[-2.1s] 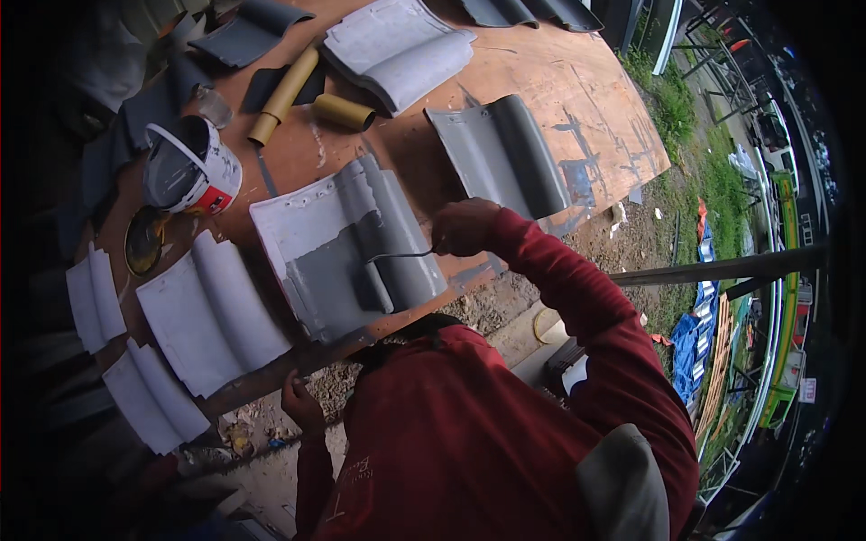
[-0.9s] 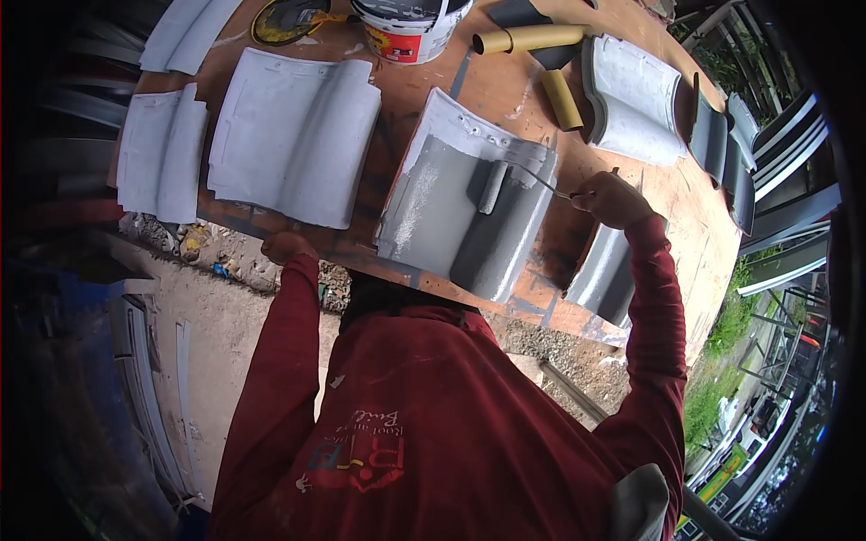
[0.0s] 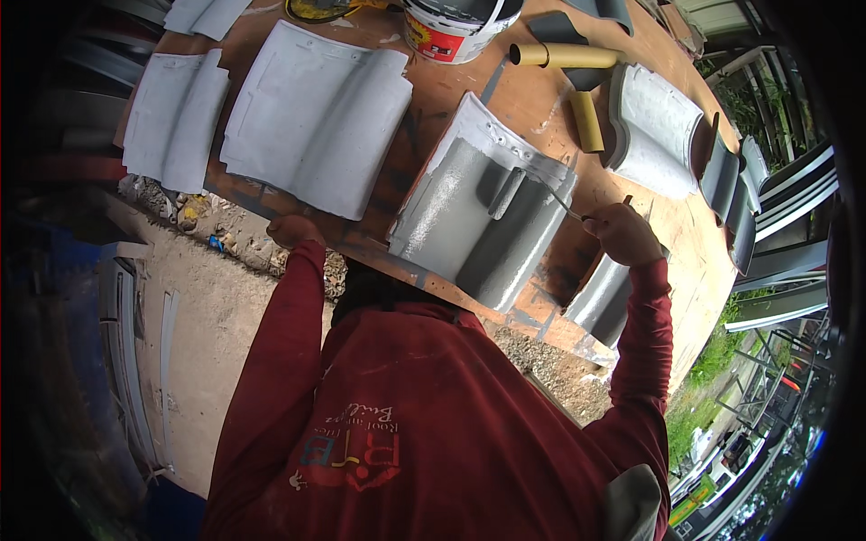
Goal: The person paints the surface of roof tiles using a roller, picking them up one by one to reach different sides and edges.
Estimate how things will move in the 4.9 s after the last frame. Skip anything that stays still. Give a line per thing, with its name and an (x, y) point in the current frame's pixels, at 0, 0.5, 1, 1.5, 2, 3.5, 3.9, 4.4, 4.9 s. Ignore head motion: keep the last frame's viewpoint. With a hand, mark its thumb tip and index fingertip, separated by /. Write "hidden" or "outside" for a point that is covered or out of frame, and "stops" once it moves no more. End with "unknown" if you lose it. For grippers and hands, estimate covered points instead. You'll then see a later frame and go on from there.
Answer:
small paint roller: (548, 191) (562, 190) (496, 145) (500, 167) (485, 170) (427, 263) (434, 265) (402, 282) (477, 262)
left hand: (267, 226)/(276, 223) (266, 228)/(276, 225) (266, 226)/(276, 223) (267, 225)/(277, 220) (264, 226)/(275, 222) (266, 227)/(277, 224) (268, 225)/(279, 223) (268, 223)/(278, 219) (297, 232)/(300, 224)
right hand: (589, 224)/(590, 225) (599, 227)/(603, 225) (543, 186)/(537, 178) (541, 205)/(537, 196) (528, 213)/(525, 203) (438, 339)/(434, 322) (438, 330)/(438, 317) (389, 301)/(387, 301) (478, 325)/(480, 304)

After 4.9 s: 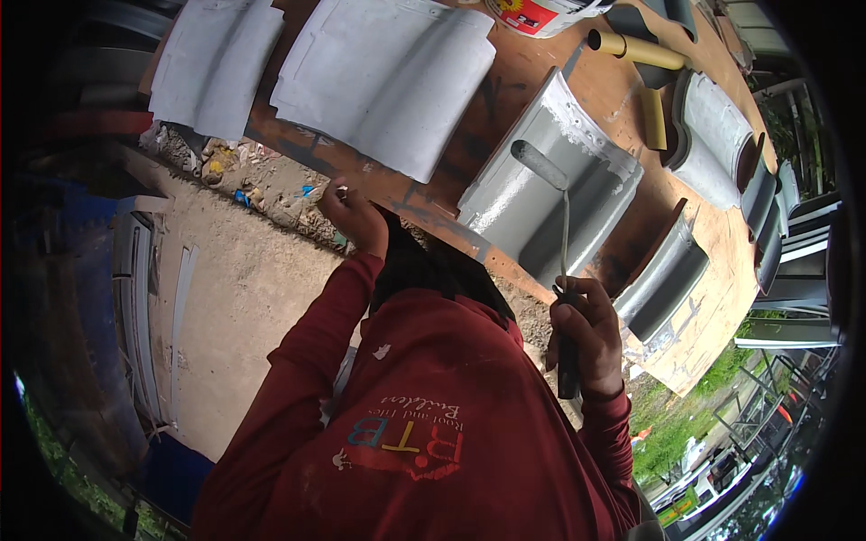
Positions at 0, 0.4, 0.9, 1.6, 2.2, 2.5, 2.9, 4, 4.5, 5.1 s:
small paint roller: (564, 243) (566, 168) (622, 201) (604, 137) (652, 202) (613, 166) (622, 169) (605, 186) (603, 194) (611, 204)
left hand: (352, 189)/(354, 181) (464, 227)/(476, 192) (417, 229)/(420, 190) (359, 234)/(346, 208) (296, 158)/(309, 165) stops
right hand: (561, 309)/(560, 287) (569, 257)/(574, 223) (603, 281)/(612, 257) (635, 176)/(631, 166) (690, 238)/(692, 215) (656, 195)/(654, 177) (668, 200)/(664, 180) (648, 211)/(644, 212) (640, 214)/(636, 206) (655, 233)/(655, 228)

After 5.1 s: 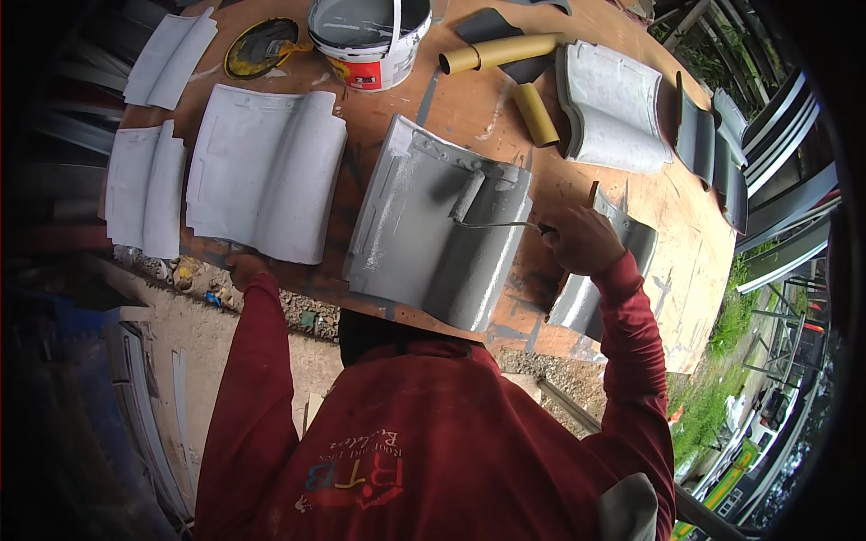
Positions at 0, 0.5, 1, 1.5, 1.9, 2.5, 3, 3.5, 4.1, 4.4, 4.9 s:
small paint roller: (498, 225) (512, 203) (507, 204) (532, 222) (541, 226) (528, 237) (555, 259) (464, 191) (437, 175) (436, 178) (435, 197)
right hand: (556, 235)/(556, 229) (561, 226)/(562, 224) (565, 223)/(564, 220) (584, 239)/(582, 233) (592, 241)/(590, 234) (585, 249)/(582, 242) (605, 273)/(603, 266) (521, 201)/(517, 196) (503, 180)/(495, 167) (502, 187)/(495, 175) (496, 205)/(490, 195)

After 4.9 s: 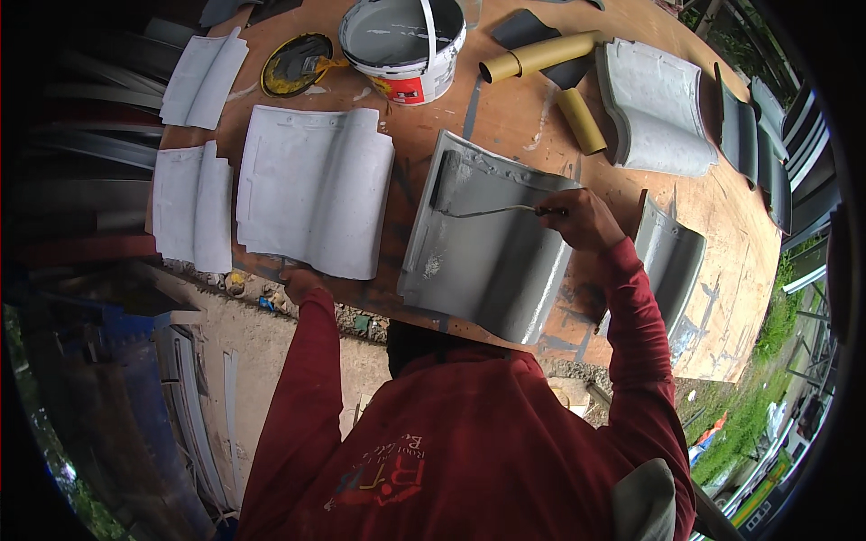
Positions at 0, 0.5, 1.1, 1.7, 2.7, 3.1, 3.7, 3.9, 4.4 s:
small paint roller: (484, 212) (482, 211) (558, 205) (571, 208) (598, 308) (488, 270) (414, 247) (431, 272) (468, 307)
left hand: (278, 274)/(303, 280) (278, 273)/(303, 277) (277, 274)/(302, 278) (278, 272)/(301, 276) (276, 272)/(298, 277) (278, 270)/(296, 278) (351, 252)/(332, 204) (374, 178)/(356, 128) (378, 217)/(386, 201)
right hand: (545, 219)/(538, 209) (541, 227)/(538, 217) (609, 218)/(607, 211) (625, 220)/(623, 210) (644, 332)/(642, 321) (513, 344)/(519, 304) (385, 296)/(407, 267) (383, 330)/(412, 303) (413, 355)/(446, 328)

